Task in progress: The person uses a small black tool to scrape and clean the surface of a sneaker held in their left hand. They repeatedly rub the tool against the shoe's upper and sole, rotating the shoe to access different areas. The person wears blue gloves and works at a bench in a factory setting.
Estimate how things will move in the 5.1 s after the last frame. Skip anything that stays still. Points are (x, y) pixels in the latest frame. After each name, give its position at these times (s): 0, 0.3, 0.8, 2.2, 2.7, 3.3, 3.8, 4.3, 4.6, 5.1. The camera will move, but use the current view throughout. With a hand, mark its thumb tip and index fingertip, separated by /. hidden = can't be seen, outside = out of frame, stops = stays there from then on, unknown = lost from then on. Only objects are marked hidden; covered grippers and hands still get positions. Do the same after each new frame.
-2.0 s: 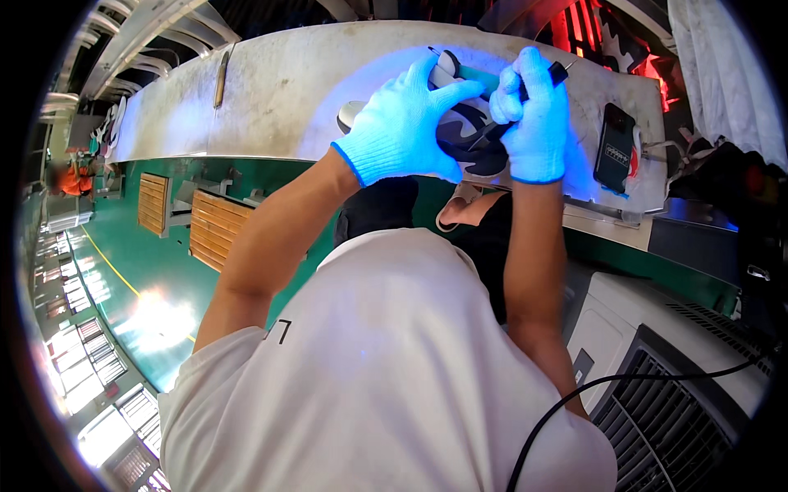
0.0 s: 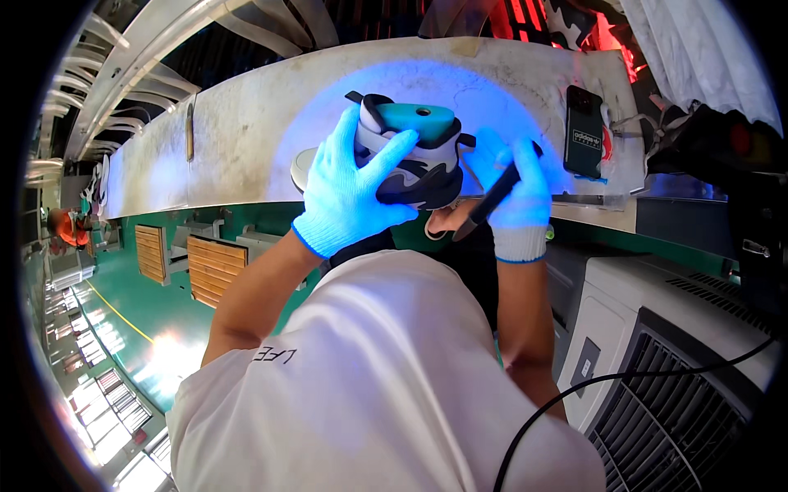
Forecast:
grey and black sneaker on a teal last: (396, 154) (399, 163) (398, 152) (397, 151) (397, 154) (397, 147) (397, 155) (392, 162) (394, 170) (399, 174)
black-handled scraping knife: (497, 192) (472, 175) (467, 172) (496, 160) (494, 160) (502, 147) (479, 120) (520, 123) (521, 131) (521, 131)
left hand: (402, 202)/(413, 135) (404, 216)/(415, 144) (405, 203)/(413, 135) (403, 204)/(412, 126) (405, 204)/(414, 131) (404, 199)/(413, 121) (404, 205)/(410, 132) (409, 203)/(421, 144) (410, 212)/(420, 161) (405, 201)/(421, 167)
right hand: (506, 136)/(494, 147) (461, 135)/(455, 135) (460, 121)/(450, 126) (541, 104)/(519, 124) (525, 108)/(515, 140) (538, 91)/(523, 112) (481, 68)/(479, 93) (503, 103)/(536, 75) (440, 220)/(445, 172) (454, 205)/(449, 193)

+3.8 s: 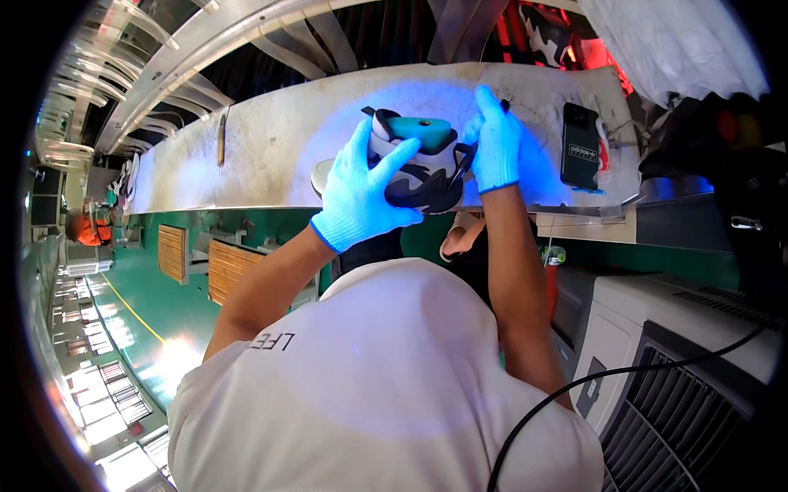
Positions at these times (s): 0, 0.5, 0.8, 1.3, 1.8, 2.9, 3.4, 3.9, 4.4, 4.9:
grey and black sneaker on a teal last: (406, 164) (401, 169) (404, 179) (408, 182) (404, 176) (287, 202) (311, 196) (287, 160) (273, 152) (302, 145)
black-handled scraping knife: (483, 135) (522, 139) (522, 146) stops
left hand: (412, 211)/(417, 143) (416, 208)/(424, 152) (417, 217)/(424, 167) (412, 205)/(424, 172) (413, 216)/(420, 158) (324, 236)/(251, 191) (345, 240)/(289, 193) (313, 196)/(261, 156) (304, 184)/(254, 155) (335, 169)/(277, 139)
right hand: (485, 88)/(482, 111) (507, 121)/(536, 93) (445, 227)/(452, 184) (457, 213)/(455, 202) (456, 208)/(451, 183) (310, 259)/(320, 177) (318, 252)/(328, 180) (313, 216)/(325, 139) (360, 197)/(379, 146) (314, 204)/(308, 120)

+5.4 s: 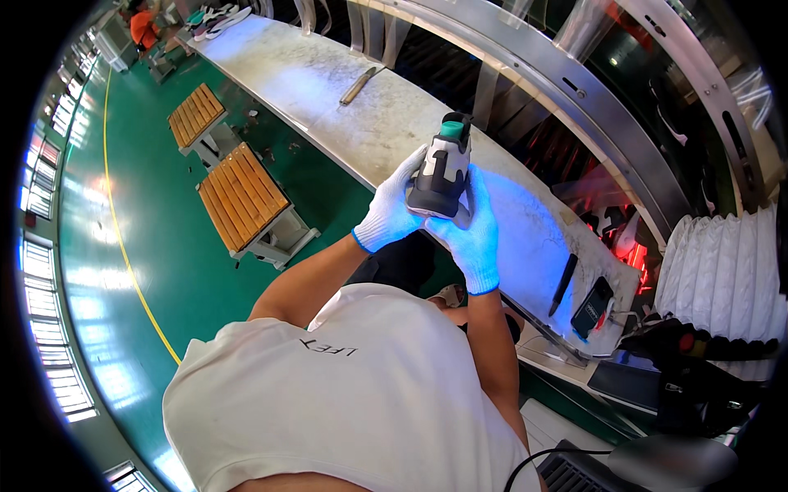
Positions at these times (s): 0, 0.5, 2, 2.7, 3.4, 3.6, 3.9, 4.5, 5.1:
grey and black sneaker on a teal last: (442, 170) (454, 176) (465, 180) (491, 234) (459, 275) (462, 279) (454, 275) (462, 282) (477, 252)
black-handled scraping knife: (563, 284) (563, 284) (563, 284) (563, 284) (520, 264) (515, 267) (501, 247) (494, 256) (524, 269)
left hand: (446, 204)/(432, 148) (456, 215)/(438, 151) (467, 220)/(449, 155) (472, 242)/(499, 204) (448, 294)/(460, 264) (444, 299)/(452, 265) (447, 295)/(454, 265) (454, 295)/(468, 262) (469, 267)/(484, 260)
right hand: (426, 216)/(467, 166) (437, 223)/(476, 172) (444, 228)/(481, 177) (498, 273)/(523, 238) (516, 244)/(504, 239) (507, 248)/(496, 250) (486, 233)/(484, 240) (483, 249)/(482, 255) (523, 244)/(514, 237)

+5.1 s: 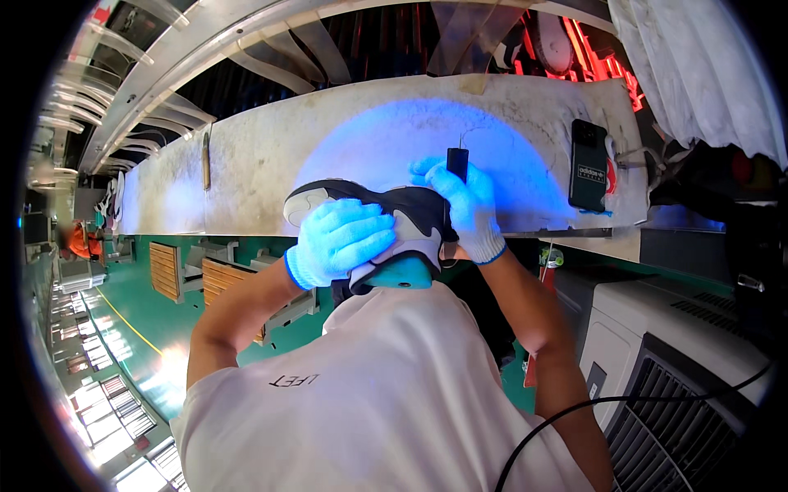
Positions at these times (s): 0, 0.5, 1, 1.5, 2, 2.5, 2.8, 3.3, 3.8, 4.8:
grey and black sneaker on a teal last: (382, 228) (380, 225) (381, 222) (388, 174) (390, 189) (376, 129) (372, 127) (370, 134) outside hidden
black-handled scraping knife: (456, 197) (449, 186) (435, 174) (459, 167) (459, 171) (471, 176) (453, 179) (499, 164) (514, 146) (512, 154)
left hand: (384, 250)/(390, 234) (394, 245)/(398, 223) (392, 246)/(397, 212) (402, 200)/(386, 147) (407, 204)/(386, 165) (363, 176)/(341, 112) (355, 171)/(343, 117) (339, 185)/(327, 132) (153, 60)/(159, 31) (482, 74)/(493, 35)
right hand: (433, 170)/(422, 168) (420, 172)/(412, 173) (405, 162)/(407, 154) (461, 117)/(443, 129) (454, 133)/(450, 140) (449, 151)/(458, 155) (422, 165)/(442, 160) (470, 141)/(496, 135) (488, 129)/(516, 108) (493, 134)/(507, 118)

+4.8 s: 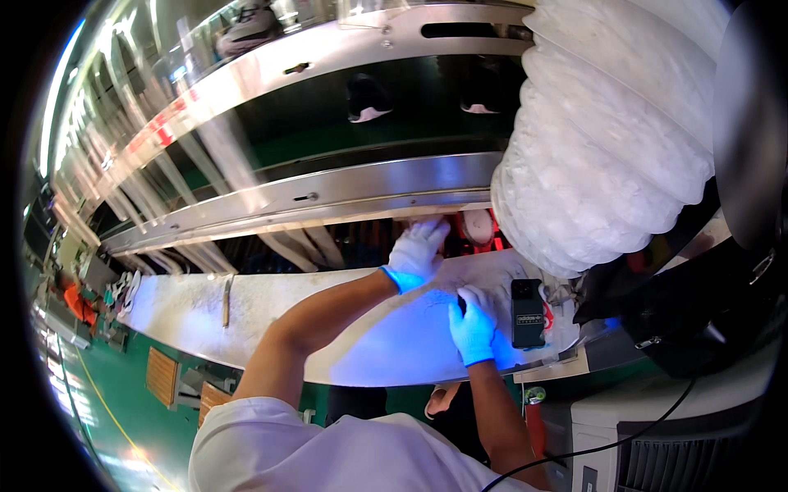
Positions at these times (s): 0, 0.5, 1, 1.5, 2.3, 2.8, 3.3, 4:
grey sneaker upper on a teal last: (427, 229) (385, 247) (328, 306) (347, 341) (345, 359) (360, 349) (376, 370) (367, 384)
black and mauve shoe sole: (368, 98) (368, 98) (368, 98) (368, 98) (413, 346) (406, 394) (402, 405) (385, 421)
left hand: (440, 258)/(446, 226) (363, 232)/(373, 230) (348, 318)/(307, 299) (371, 372)/(326, 330) (369, 412)/(336, 368) (361, 369)/(353, 331) (382, 399)/(379, 396) (386, 429)/(360, 426)
right hand: (452, 304)/(461, 290) (453, 302)/(465, 289) (366, 365)/(373, 340) (383, 123)/(389, 93) (425, 410)/(425, 396) (408, 408)/(412, 393) (413, 405)/(414, 386) (388, 427)/(393, 417)

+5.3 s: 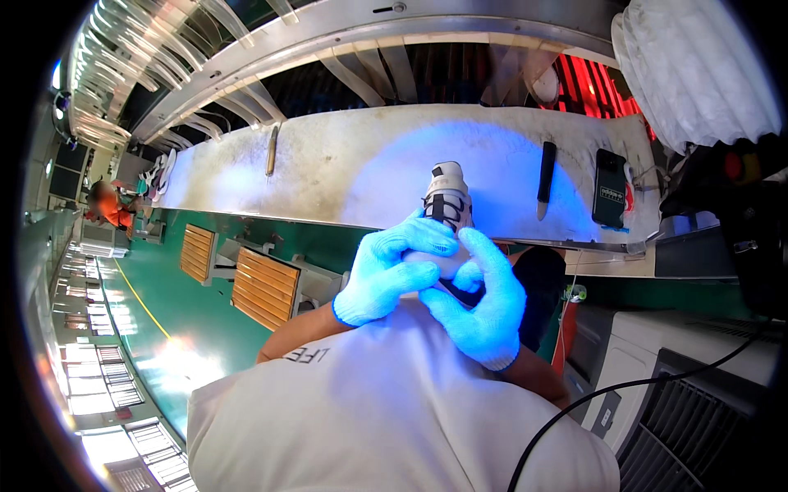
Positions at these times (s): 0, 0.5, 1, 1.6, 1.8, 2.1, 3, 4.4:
grey sneaker upper on a teal last: (443, 219) (443, 214) (429, 207) (419, 203) (417, 201) (418, 194) (414, 184) (409, 188)
black and mauve shoe sole: (446, 280) (438, 267) (419, 253) (413, 248) (411, 242) (403, 231) (397, 216) (378, 219)
left hand: (427, 275)/(443, 251) (433, 278)/(437, 242) (414, 263)/(410, 225) (387, 245)/(380, 210) (391, 244)/(383, 211) (392, 233)/(387, 196) (374, 218)/(375, 187) (402, 208)/(382, 188)
right hand: (423, 294)/(463, 232) (412, 276)/(451, 216) (388, 262)/(422, 209) (400, 263)/(430, 211) (395, 255)/(424, 205) (391, 249)/(423, 198) (392, 235)/(421, 190) (383, 238)/(412, 182)

